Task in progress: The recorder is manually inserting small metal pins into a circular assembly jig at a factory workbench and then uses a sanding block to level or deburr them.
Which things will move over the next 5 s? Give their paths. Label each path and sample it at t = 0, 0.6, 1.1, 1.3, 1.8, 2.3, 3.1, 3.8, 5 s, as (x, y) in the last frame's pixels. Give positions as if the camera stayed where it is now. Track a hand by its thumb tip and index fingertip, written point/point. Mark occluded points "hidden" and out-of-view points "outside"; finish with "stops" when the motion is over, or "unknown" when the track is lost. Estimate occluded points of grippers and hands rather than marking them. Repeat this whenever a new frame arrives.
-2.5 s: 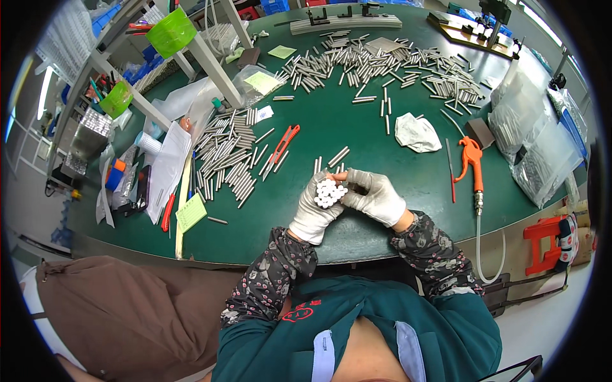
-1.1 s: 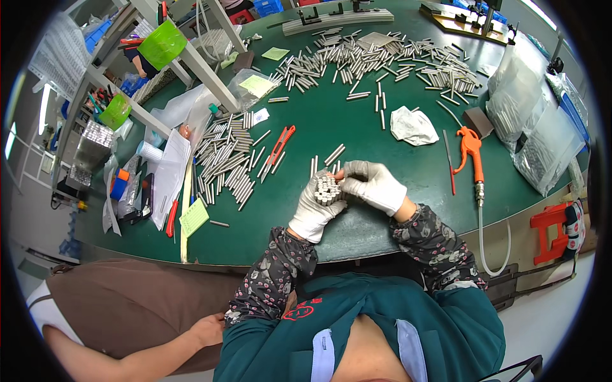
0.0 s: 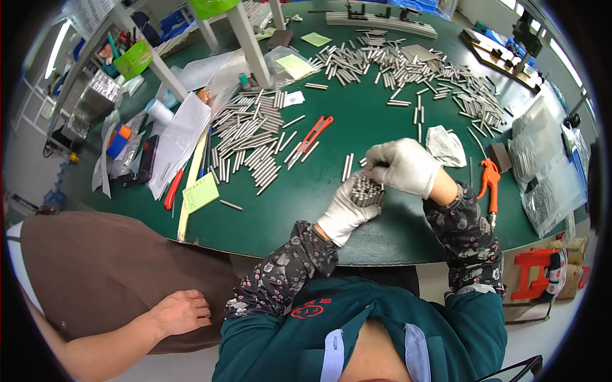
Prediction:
bundle of metal pins: (367, 191) (372, 199) (364, 196) (363, 195) (362, 194) (362, 195) (365, 191) (377, 199) (362, 193)
single metal pin: (364, 161) (288, 125) hidden hidden hidden hidden hidden hidden hidden
single metal pin: hidden hidden hidden hidden hidden (370, 180) (372, 169) (289, 124) hidden
left hand: (381, 210)/(375, 172) (385, 219)/(382, 181) (376, 210)/(372, 179) (376, 211)/(371, 179) (376, 211)/(372, 178) (375, 211)/(371, 177) (377, 211)/(373, 178) (384, 216)/(384, 180) (375, 211)/(372, 180)
right hand: (377, 169)/(375, 163) (292, 133)/(289, 127) (382, 178)/(378, 176) (378, 187)/(375, 185) (374, 185)/(369, 182) (374, 186)/(375, 181) (382, 173)/(378, 165) (302, 140)/(297, 134) (374, 183)/(371, 181)

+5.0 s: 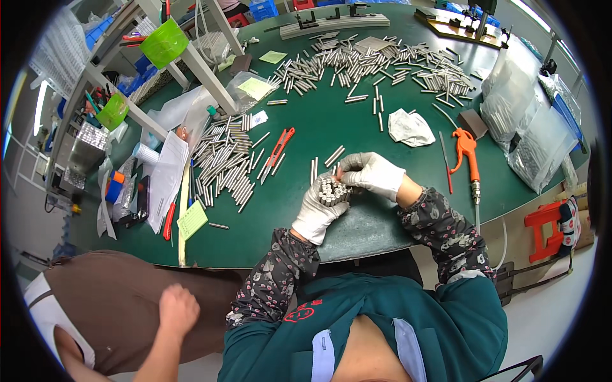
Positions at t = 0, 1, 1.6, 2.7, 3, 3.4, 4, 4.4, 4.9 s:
left hand: (349, 206)/(340, 177) (350, 208)/(342, 177) (350, 210)/(342, 182) (351, 217)/(348, 187) (351, 216)/(347, 184) (357, 207)/(351, 187) (355, 212)/(349, 182) (354, 212)/(349, 184) (351, 215)/(345, 188)

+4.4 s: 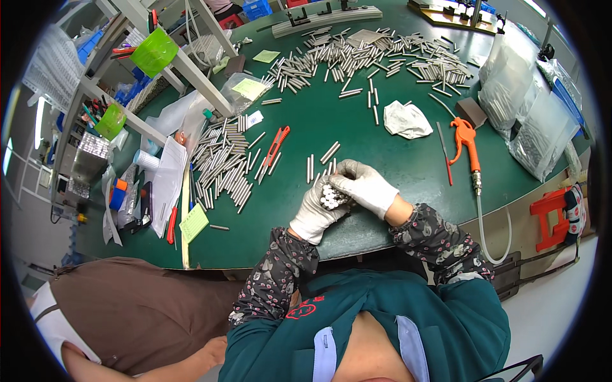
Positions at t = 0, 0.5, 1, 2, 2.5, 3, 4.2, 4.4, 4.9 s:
right hand: (332, 180)/(331, 178) (339, 172)/(337, 176) (332, 180)/(336, 179) (336, 177)/(339, 174) (330, 183)/(335, 182) (346, 166)/(340, 167) (338, 182)/(341, 182) stops

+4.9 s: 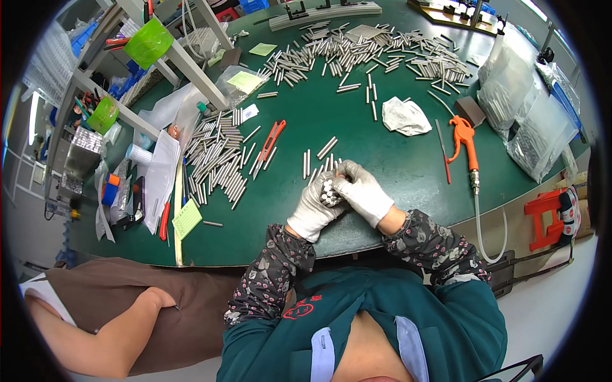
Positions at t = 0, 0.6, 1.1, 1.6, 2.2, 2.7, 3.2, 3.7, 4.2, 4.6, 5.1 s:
bundle of metal pins: (330, 193) (330, 191) (331, 191) (331, 190) (328, 187) (325, 185) (325, 186) (324, 184) (326, 185) (322, 183) (320, 193)
left hand: (352, 206)/(342, 176) (348, 207)/(340, 178) (346, 207)/(337, 177) (347, 208)/(341, 178) (345, 206)/(337, 176) (345, 204)/(335, 171) (344, 204)/(334, 174) (344, 202)/(334, 174) (344, 205)/(335, 175) (341, 200)/(336, 176) (331, 191)/(332, 167)
right hand: (336, 182)/(338, 181) (335, 175)/(334, 172) (336, 175)/(336, 173) (338, 176)/(336, 173) (341, 175)/(341, 176) (338, 173)/(338, 175) (337, 173)/(334, 175) (337, 172)/(334, 173) (339, 176)/(335, 175) (341, 177)/(337, 173) (326, 199)/(307, 163)

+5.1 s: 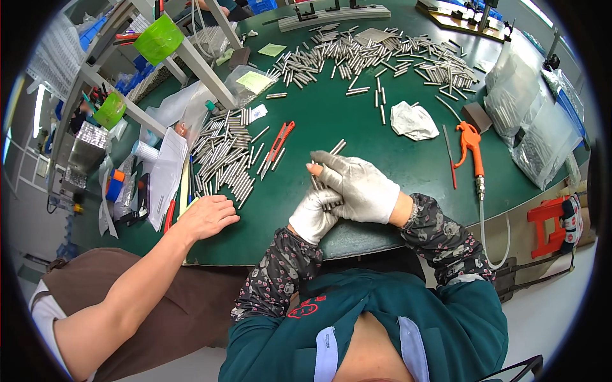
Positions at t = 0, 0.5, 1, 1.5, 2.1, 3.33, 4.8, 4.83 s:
bundle of metal pins: (327, 196) (326, 192) (323, 192) (318, 188) (325, 193) (344, 199) (348, 197) (349, 197)
brown sanding block: (477, 117) (477, 117) (477, 117) (477, 117) (477, 117) (477, 117) (378, 156) (393, 146)
left hand: (339, 194)/(340, 170) (348, 206)/(352, 178) (350, 205)/(349, 176) (345, 203)/(346, 177) (349, 213)/(353, 186) (361, 215)/(351, 183) (363, 215)/(357, 181) (364, 216)/(359, 181)
right hand: (333, 202)/(316, 165) (335, 208)/(316, 171) (334, 211)/(315, 173) (329, 206)/(313, 170) (335, 212)/(319, 179) (399, 186)/(393, 160) (378, 198)/(367, 174) (387, 179)/(381, 157)

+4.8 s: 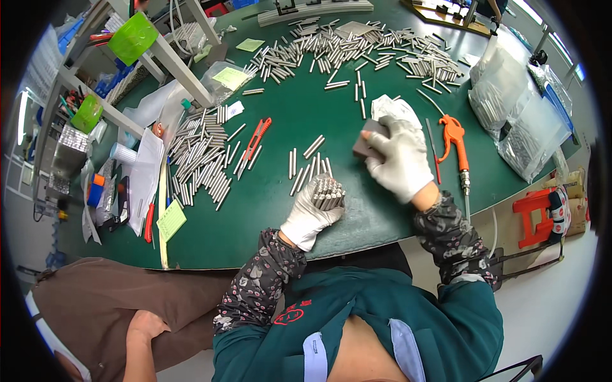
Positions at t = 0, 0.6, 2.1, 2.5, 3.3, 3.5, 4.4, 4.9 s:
brown sanding block: (371, 140) (356, 149) (365, 159) (352, 166) (358, 178) (353, 190) (393, 164) (415, 176)
left hand: (344, 213)/(337, 177) (346, 212)/(340, 178) (345, 215)/(342, 181) (347, 215)/(345, 181) (343, 215)/(340, 181) (346, 217)/(341, 182) (334, 217)/(327, 187) (343, 200)/(337, 181)
right hand: (366, 175)/(359, 152) (355, 175)/(349, 156) (367, 180)/(361, 161) (364, 184)/(352, 164) (368, 199)/(356, 179) (372, 193)/(363, 169) (392, 188)/(391, 167) (347, 229)/(334, 190)

